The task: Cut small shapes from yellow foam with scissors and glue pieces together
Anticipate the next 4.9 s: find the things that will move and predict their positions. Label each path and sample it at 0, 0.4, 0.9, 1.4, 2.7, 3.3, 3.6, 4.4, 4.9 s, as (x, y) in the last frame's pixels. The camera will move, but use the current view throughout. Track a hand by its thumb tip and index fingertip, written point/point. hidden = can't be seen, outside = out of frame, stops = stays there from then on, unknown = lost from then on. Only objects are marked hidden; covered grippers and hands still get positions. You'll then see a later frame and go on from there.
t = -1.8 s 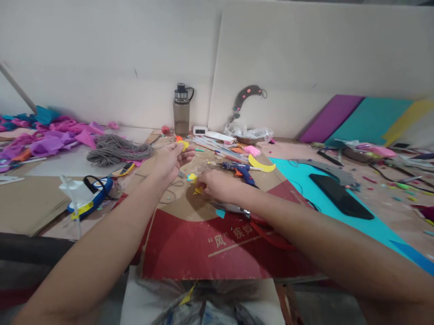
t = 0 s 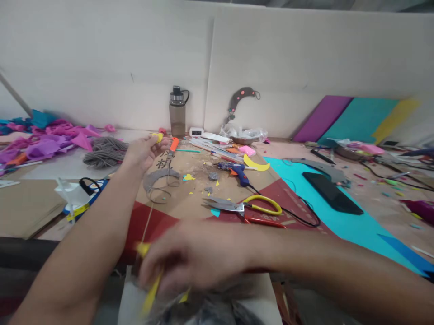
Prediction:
small yellow foam cutout: (158, 137) (174, 144) (180, 153) (192, 159) (197, 158) (199, 166) (202, 161) (207, 163) (206, 161)
left hand: (161, 137)/(164, 137) (175, 144)/(176, 145) (182, 149)/(184, 153) (194, 154)/(198, 157) (203, 161)/(205, 154) (202, 165)/(206, 162) (206, 162)/(209, 152) (210, 164)/(203, 167) (208, 162)/(202, 165)
right hand: (165, 259)/(155, 261) (192, 175)/(185, 170) (194, 162)/(193, 162) (197, 155)/(196, 155) (199, 162)/(190, 155) (202, 163)/(195, 166) (205, 161)/(197, 158) (209, 164)/(205, 169) (208, 164)/(203, 151)

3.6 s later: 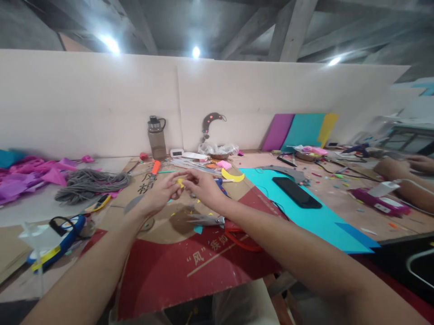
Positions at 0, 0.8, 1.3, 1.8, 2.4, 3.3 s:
left hand: (184, 184)/(186, 174) (188, 186)/(182, 189) (185, 184)/(181, 187) (185, 188)/(183, 191) (185, 190)/(181, 194) (188, 184)/(185, 189)
right hand: (183, 183)/(176, 182) (188, 185)/(185, 190) (185, 186)/(180, 175) (184, 191)/(178, 183) (184, 194)/(178, 187) (190, 183)/(189, 186)

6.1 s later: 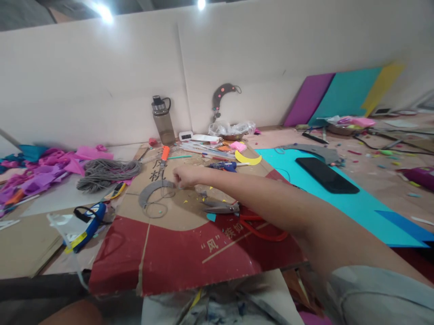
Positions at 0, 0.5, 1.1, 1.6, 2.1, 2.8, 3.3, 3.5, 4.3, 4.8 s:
red-handled scissors: (248, 218) (248, 218) (248, 218) (255, 206) (269, 179) (272, 183) stops
yellow-handled scissors: (246, 204) (246, 204) (246, 204) (257, 191) (271, 169) (286, 176) stops
smaller teal foam heart: hidden (184, 176) (193, 166) hidden hidden hidden hidden hidden hidden hidden
right hand: (183, 186)/(178, 185) (183, 176)/(184, 174) (231, 191)/(226, 177) (261, 204)/(250, 183) (264, 174)/(267, 161) (207, 184)/(204, 184) (212, 187)/(207, 190) (217, 195)/(212, 199) (208, 187)/(207, 193) (247, 198)/(226, 205)

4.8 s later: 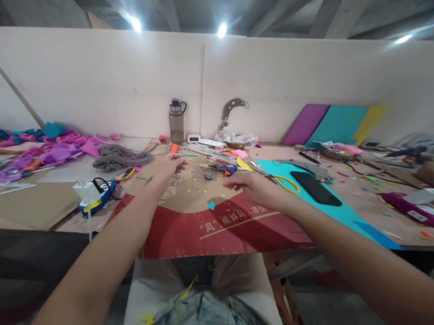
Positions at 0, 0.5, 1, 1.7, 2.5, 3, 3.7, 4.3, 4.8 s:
teal foam heart: (211, 205) (211, 205) (211, 205) (211, 205) (211, 205) (211, 205) (209, 208) (208, 184) (209, 176)
smaller teal foam heart: hidden hidden hidden hidden hidden (193, 168) (194, 171) (183, 154) (202, 176)
left hand: (185, 159)/(185, 159) (185, 159)/(184, 159) (183, 156)/(182, 156) (177, 154)/(176, 152) (186, 158)/(180, 157) (194, 165)/(192, 167) (197, 167)/(192, 168) (181, 154)/(178, 153) (204, 175)/(199, 175)
right hand: (246, 191)/(227, 195) (237, 212)/(232, 223) (247, 288)/(217, 237) (177, 206)/(181, 195) (175, 223)/(164, 228) (217, 208)/(215, 202) (213, 213)/(211, 207) (207, 182)/(208, 179) (208, 176)/(210, 174)

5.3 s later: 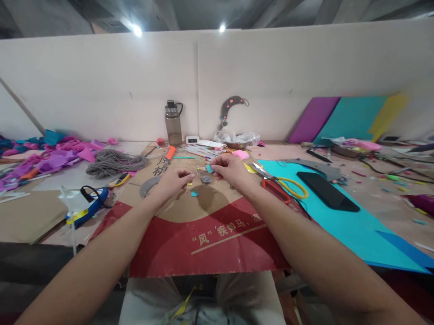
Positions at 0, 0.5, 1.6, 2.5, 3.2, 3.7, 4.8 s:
teal foam heart: (209, 168) (201, 197) stops
short gray string: hidden (155, 199) (156, 180) (172, 168) (183, 175) (191, 166) (198, 170)
left hand: (196, 175)/(194, 180) (163, 172)/(154, 177) (165, 159)/(161, 163) (141, 138)/(142, 141) (155, 147)/(152, 148) (190, 162)/(187, 170) (207, 162)/(205, 169)
right hand: (213, 166)/(212, 166) (202, 194)/(199, 195) (196, 190)/(195, 191) (194, 179)/(192, 180) (209, 163)/(204, 164) (208, 165)/(203, 166) (212, 162)/(209, 165)

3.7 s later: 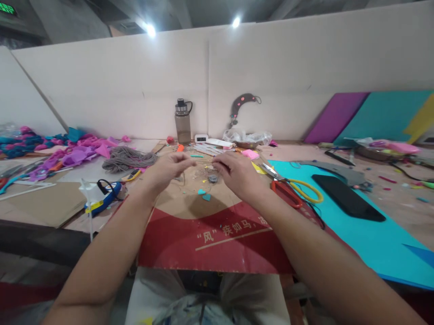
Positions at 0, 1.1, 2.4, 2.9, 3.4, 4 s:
short gray string: (198, 164) (205, 169) (179, 166) (170, 162) (188, 169) (189, 164)
blue hot glue gun: (236, 173) (236, 173) (236, 173) (234, 173) (233, 167) (231, 157)
left hand: (197, 161)/(194, 168) (215, 161)/(212, 168) (178, 140)/(176, 144) (176, 146)/(176, 147) (194, 160)/(192, 164) (194, 157)/(191, 163)

